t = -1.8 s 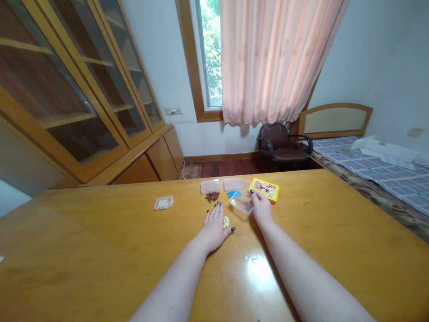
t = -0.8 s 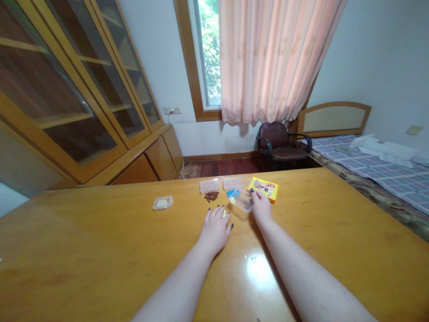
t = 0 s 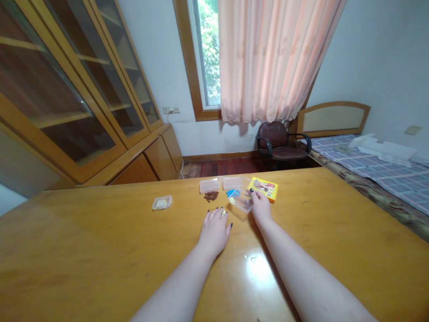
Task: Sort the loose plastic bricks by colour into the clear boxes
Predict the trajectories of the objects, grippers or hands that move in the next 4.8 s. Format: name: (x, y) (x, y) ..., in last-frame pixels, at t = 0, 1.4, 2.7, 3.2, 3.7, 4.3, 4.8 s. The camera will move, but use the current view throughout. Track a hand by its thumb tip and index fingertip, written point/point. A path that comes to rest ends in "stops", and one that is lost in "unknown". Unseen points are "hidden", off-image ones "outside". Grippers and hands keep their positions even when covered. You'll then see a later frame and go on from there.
left hand: (228, 225)/(228, 217) (225, 220)/(227, 221) (228, 223)/(230, 223) (222, 214)/(224, 214) (214, 211)/(218, 208) (213, 215)/(219, 212) (213, 214)/(216, 213)

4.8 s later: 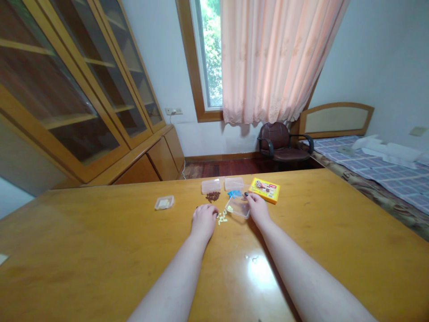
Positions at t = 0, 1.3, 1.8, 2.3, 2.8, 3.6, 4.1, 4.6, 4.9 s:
left hand: (215, 214)/(218, 213) (215, 213)/(221, 210) (217, 214)/(223, 211) (216, 214)/(218, 213) (216, 209)/(219, 208) (216, 213)/(222, 211) (217, 215)/(218, 215) (219, 208)/(221, 208) (217, 210)/(221, 205)
right hand: (245, 194)/(244, 199) (245, 195)/(243, 199) (245, 195)/(243, 200) (245, 195)/(243, 200) (241, 197)/(240, 202) (245, 195)/(243, 200) (245, 195)/(243, 200) (237, 201)/(235, 205) (243, 195)/(241, 200)

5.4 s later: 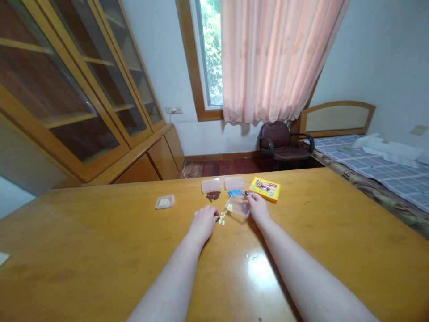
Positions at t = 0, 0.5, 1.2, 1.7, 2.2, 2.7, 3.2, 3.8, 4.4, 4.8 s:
left hand: (217, 217)/(217, 217) (220, 210)/(224, 204) (216, 222)/(216, 222) (215, 213)/(215, 214) (222, 214)/(224, 213) (227, 224)/(228, 222) (225, 222)/(225, 222) (225, 216)/(227, 214) (226, 221)/(226, 221) (222, 210)/(223, 208)
right hand: (245, 193)/(244, 198) (240, 196)/(239, 201) (244, 194)/(243, 199) (241, 197)/(240, 201) (242, 196)/(241, 200) (245, 194)/(243, 199) (245, 194)/(243, 199) (246, 193)/(245, 198) (246, 193)/(244, 198) (237, 200)/(236, 205)

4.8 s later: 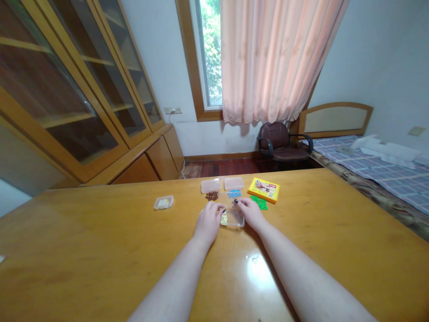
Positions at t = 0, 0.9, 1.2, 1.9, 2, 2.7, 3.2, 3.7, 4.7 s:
clear hinged plastic box: (233, 215) (238, 207) (237, 207) (237, 209) (236, 209) (233, 213) (236, 208) stops
pale yellow bricks: (224, 217) hidden hidden (220, 217) (220, 217) (224, 216) (229, 209) stops
left hand: (221, 210)/(222, 208) (223, 218)/(225, 217) (221, 217)/(222, 215) (213, 215)/(214, 214) (215, 218)/(216, 216) (218, 212)/(220, 208) (221, 219)/(221, 218) (220, 217)/(221, 218) (216, 212)/(218, 212)
right hand: (236, 200)/(235, 206) (245, 192)/(244, 199) (245, 193)/(244, 198) (243, 195)/(242, 199) (243, 195)/(242, 199) (237, 199)/(237, 204) (244, 195)/(242, 199) stops

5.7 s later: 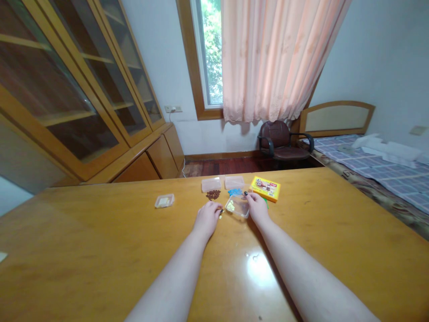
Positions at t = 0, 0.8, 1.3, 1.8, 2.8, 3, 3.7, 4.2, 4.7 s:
clear hinged plastic box: (238, 207) (235, 210) (236, 208) (236, 208) (236, 208) (234, 210) (230, 206) stops
pale yellow bricks: (231, 207) (228, 211) (230, 208) (229, 210) (228, 210) (227, 213) (221, 210) stops
left hand: (220, 210)/(222, 209) (217, 205)/(219, 204) (221, 217)/(218, 216) (218, 212)/(217, 213) (216, 216)/(215, 218) (216, 209)/(217, 210) (227, 216)/(215, 190) (226, 210)/(218, 191) (224, 205)/(219, 195)
right hand: (245, 194)/(243, 199) (242, 197)/(241, 201) (244, 195)/(242, 200) (242, 196)/(241, 201) (242, 195)/(241, 200) (239, 197)/(238, 202) (244, 194)/(236, 191) (234, 205)/(234, 196) (232, 209)/(232, 199)

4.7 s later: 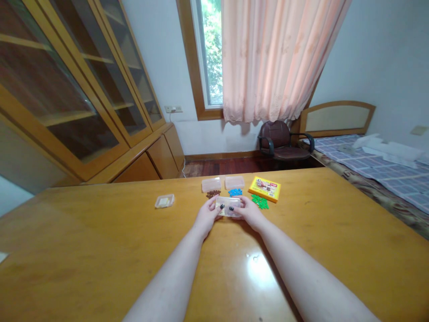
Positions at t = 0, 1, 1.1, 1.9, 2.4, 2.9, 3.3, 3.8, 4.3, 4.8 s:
clear hinged plastic box: (229, 207) (194, 207) (195, 204) (187, 198) stops
pale yellow bricks: (220, 208) hidden hidden hidden (192, 202) stops
clear hinged plastic box: (211, 184) (211, 184) (211, 184) (213, 184) (215, 194) (223, 212) (222, 214) (225, 211) (227, 200) (228, 206)
brown bricks: (213, 193) (213, 193) (213, 193) (213, 193) (222, 210) (213, 222) (225, 227) stops
left hand: (223, 205)/(219, 195) (208, 215)/(198, 204) (210, 215)/(199, 203) (216, 192)/(212, 182) (220, 210)/(217, 195) (231, 230)/(226, 212) (215, 222)/(208, 209) (220, 232)/(206, 213) (223, 210)/(215, 193) (224, 204)/(223, 194)
right hand: (232, 209)/(232, 199) (235, 200)/(235, 201) (235, 201)/(234, 201) (234, 200)/(233, 202) (235, 198)/(233, 200) (237, 198)/(236, 201) (230, 215)/(227, 202) (229, 218)/(227, 202) (232, 205)/(234, 194) (228, 210)/(224, 200)

